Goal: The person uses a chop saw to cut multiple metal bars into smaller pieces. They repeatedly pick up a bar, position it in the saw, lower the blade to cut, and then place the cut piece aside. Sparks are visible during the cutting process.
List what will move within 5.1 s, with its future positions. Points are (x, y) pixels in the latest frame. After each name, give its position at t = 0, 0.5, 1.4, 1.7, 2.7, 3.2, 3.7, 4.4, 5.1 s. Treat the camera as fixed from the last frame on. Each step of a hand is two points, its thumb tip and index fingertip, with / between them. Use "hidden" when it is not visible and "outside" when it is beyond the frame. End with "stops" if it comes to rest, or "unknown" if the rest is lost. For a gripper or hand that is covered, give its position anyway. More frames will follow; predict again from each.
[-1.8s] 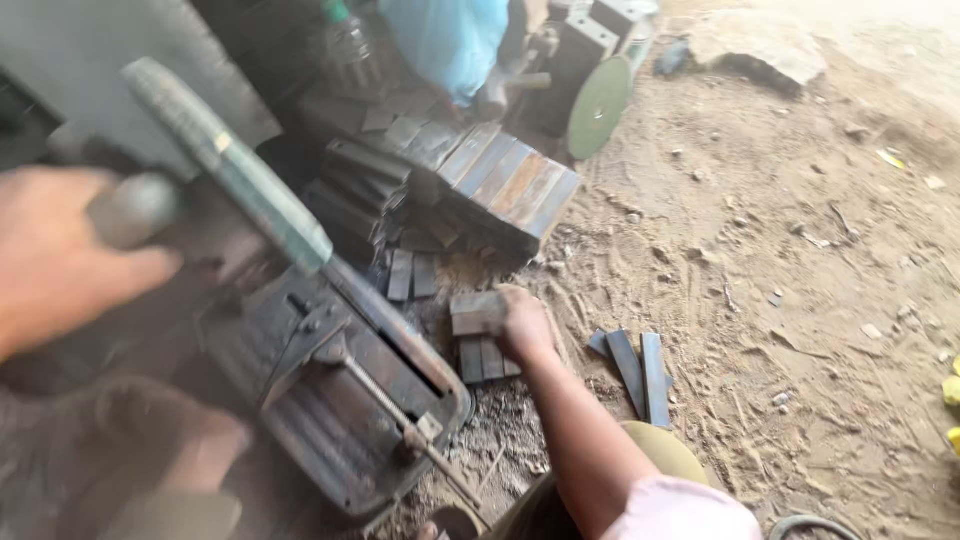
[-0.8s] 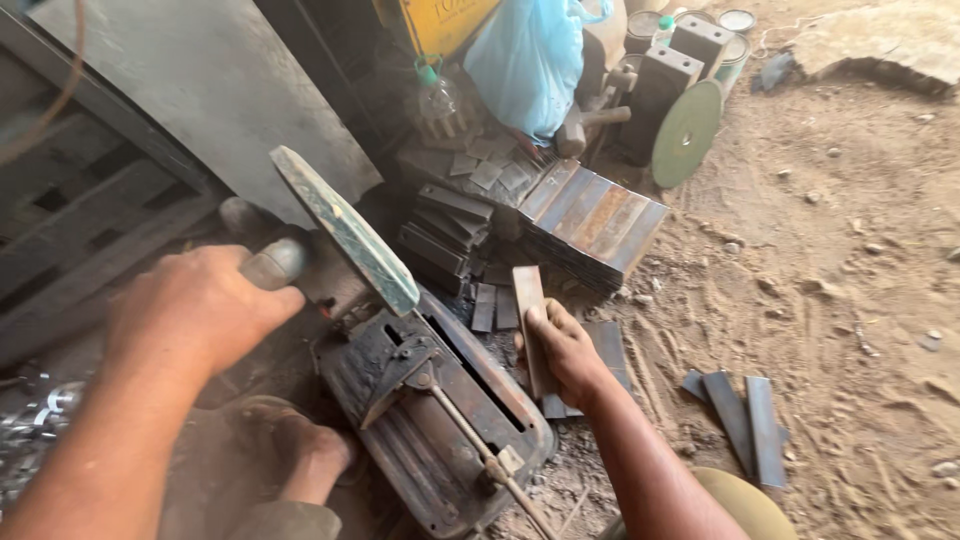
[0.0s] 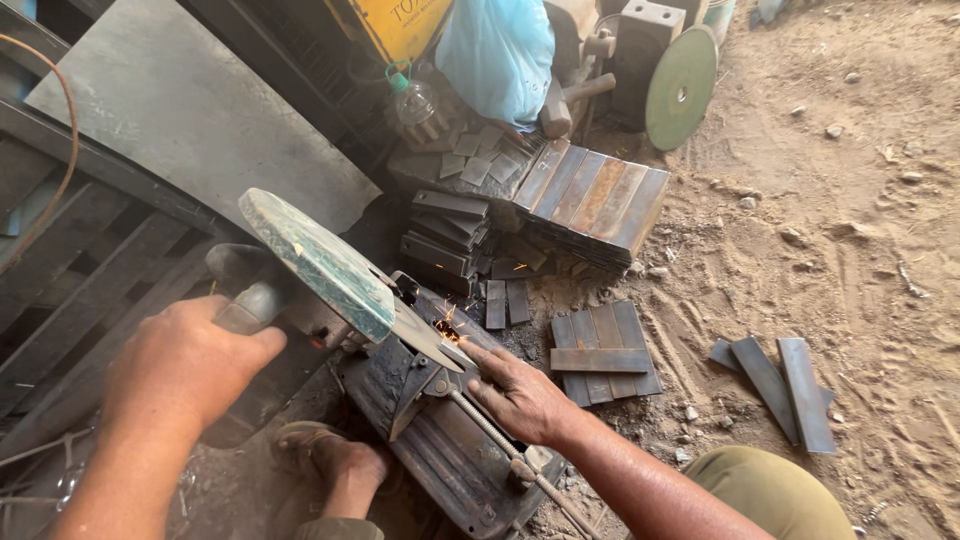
chop saw with green blade guard: (318, 293) (316, 294) (332, 295) (342, 291) (324, 295) stops
flat gray steel bar: (483, 368) (488, 363) (453, 385) (414, 350) hidden hidden hidden hidden outside
left hand: (276, 337)/(245, 326) (270, 336)/(236, 326) (268, 345)/(228, 325) (274, 339)/(242, 332) (283, 491)/(234, 456) outside/(222, 516) outside/(193, 537) outside (374, 464)/(317, 458)
right hand: (479, 378)/(462, 335) (478, 392)/(483, 355) (482, 347)/(448, 334) (479, 324)/(439, 321) outside unknown

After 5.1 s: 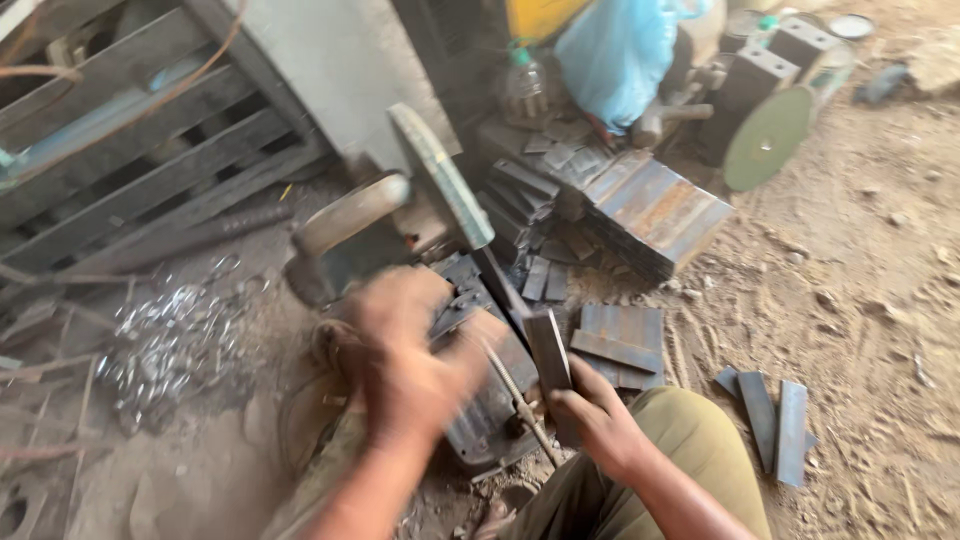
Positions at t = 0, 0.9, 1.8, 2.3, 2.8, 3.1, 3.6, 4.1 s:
chop saw with green blade guard: (427, 210) (405, 220) (397, 219) (397, 221) (392, 216) (385, 209) (391, 208) (414, 216)
flat gray steel bar: (552, 372) (536, 310) (534, 303) (540, 242) (552, 255) (670, 278) (754, 393) (788, 408)
flat brownish steel bar: (615, 353) (615, 353) (615, 353) (615, 353) (615, 353) (615, 353) (615, 353) (594, 343)
left hand: (489, 328)/(447, 312) (376, 229)/(346, 215) (372, 230)/(346, 220) (373, 231)/(345, 219) (370, 229)/(339, 211) (364, 230)/(336, 210) (363, 224)/(337, 212) (375, 227)/(344, 216)
right hand: (553, 393)/(538, 361) (522, 345)/(503, 299) (521, 342)/(511, 312) (522, 272)/(489, 265) (538, 294)/(497, 285) (668, 329)/(658, 291) (722, 387)/(756, 377) (604, 366)/(595, 336)

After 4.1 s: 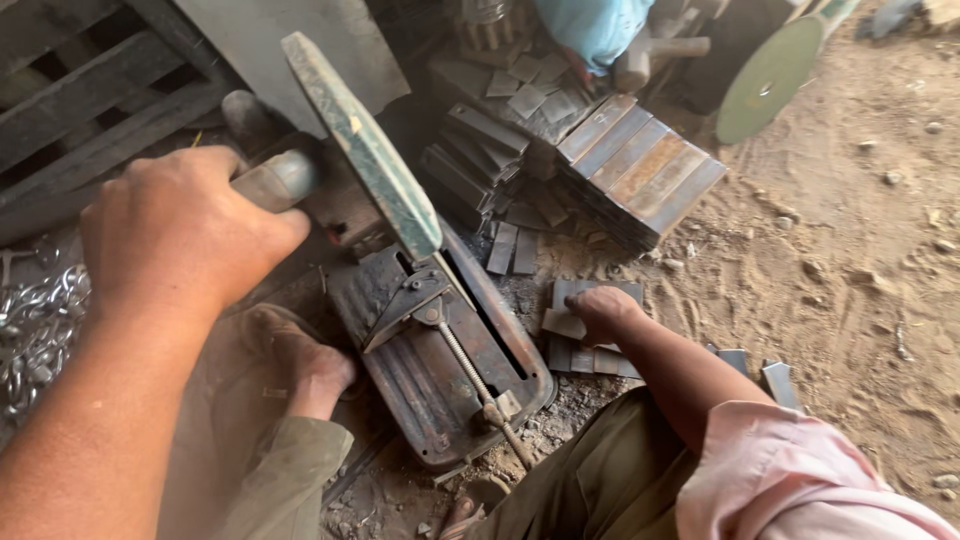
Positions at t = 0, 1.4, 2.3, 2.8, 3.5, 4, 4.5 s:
flat brownish steel bar: (578, 326) (594, 367) (586, 355) (556, 238) hidden hidden hidden
right hand: (586, 346)/(577, 311) (493, 341)/(492, 318) (497, 339)/(493, 307) (491, 250)/(469, 250) (547, 314)/(526, 319) (591, 360)/(570, 333) (501, 344)/(498, 291)

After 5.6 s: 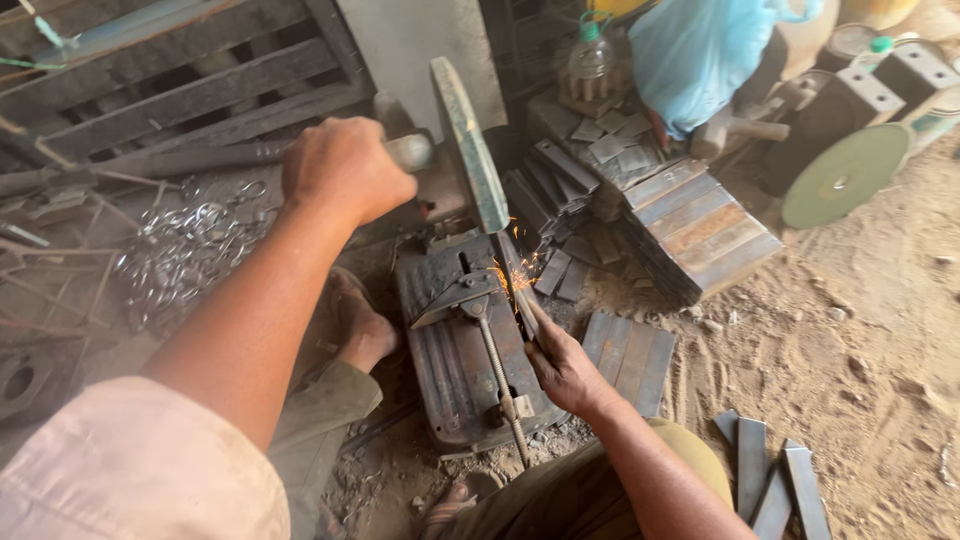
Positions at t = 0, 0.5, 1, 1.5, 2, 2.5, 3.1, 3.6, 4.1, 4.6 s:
flat brownish steel bar: (530, 320) (547, 313) (549, 315) (585, 236) (744, 337) hidden hidden (823, 487) stops
flat dark steel bar: (655, 370) (655, 370) (655, 370) (655, 370) (655, 370) (655, 370) (672, 359) (598, 259) (554, 298) (552, 294)
left hand: (401, 174)/(379, 161) (405, 178)/(381, 159) (412, 168)/(381, 166) (415, 170)/(388, 151) (412, 164)/(386, 143) (404, 173)/(374, 153) (419, 168)/(386, 160) (408, 166)/(380, 149) stops
right hand: (528, 344)/(531, 291) (530, 343)/(559, 303) (535, 329)/(543, 303) (566, 263)/(543, 247) (714, 374)/(734, 358) (692, 371)/(723, 376) (671, 356)/(685, 359) (584, 296)/(596, 254) (542, 326)/(535, 270) (540, 329)/(558, 285)

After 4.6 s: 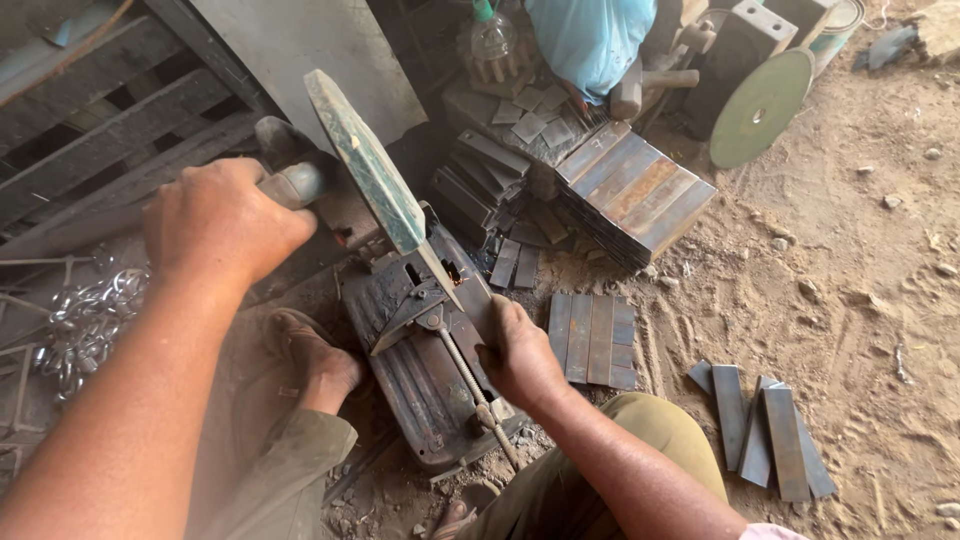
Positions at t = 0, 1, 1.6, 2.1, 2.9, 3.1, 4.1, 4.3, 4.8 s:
flat dark steel bar: (480, 314) (502, 234) (505, 325) (557, 401) (479, 329) (481, 325) (483, 322) (479, 290) (508, 246)
right hand: (484, 343)/(494, 293) (498, 247)/(463, 242) (521, 348)/(504, 312) (634, 325)/(560, 341) (483, 358)/(473, 301) (475, 348)/(476, 294) (477, 344)/(481, 328) (486, 307)/(480, 280) (502, 265)/(459, 253)

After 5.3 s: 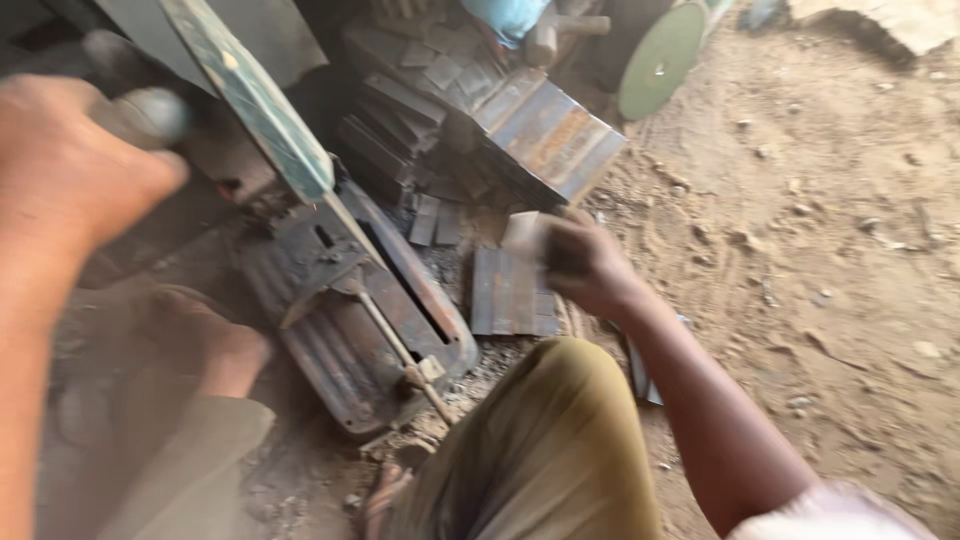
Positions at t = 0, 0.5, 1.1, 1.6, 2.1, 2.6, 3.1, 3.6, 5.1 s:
chop saw with green blade guard: (243, 127) (242, 119) (248, 135) (252, 143) (245, 143) (244, 145) (242, 144) (248, 144) (236, 147)
flat dark steel bar: (540, 240) (619, 316) (688, 382) (688, 382) (688, 382) (688, 382) (688, 382) (688, 382) hidden
flat rusty steel bar: (523, 297) (523, 297) (508, 282) (441, 216) (403, 277) (410, 262) (407, 274) (391, 243) hidden
left hand: (164, 158)/(108, 134) (166, 151)/(114, 141) (148, 166)/(93, 151) (165, 168)/(112, 155) (155, 176)/(108, 154) (163, 175)/(116, 151) (163, 180)/(112, 159) (166, 175)/(122, 157) (133, 177)/(99, 172)
right hand: (555, 283)/(535, 241) (615, 300)/(647, 287) (519, 306)/(541, 304) (479, 257)/(488, 241) (425, 322)/(391, 257) (406, 304)/(415, 253) (412, 311)/(386, 254) (412, 281)/(402, 238) (502, 297)/(465, 294)

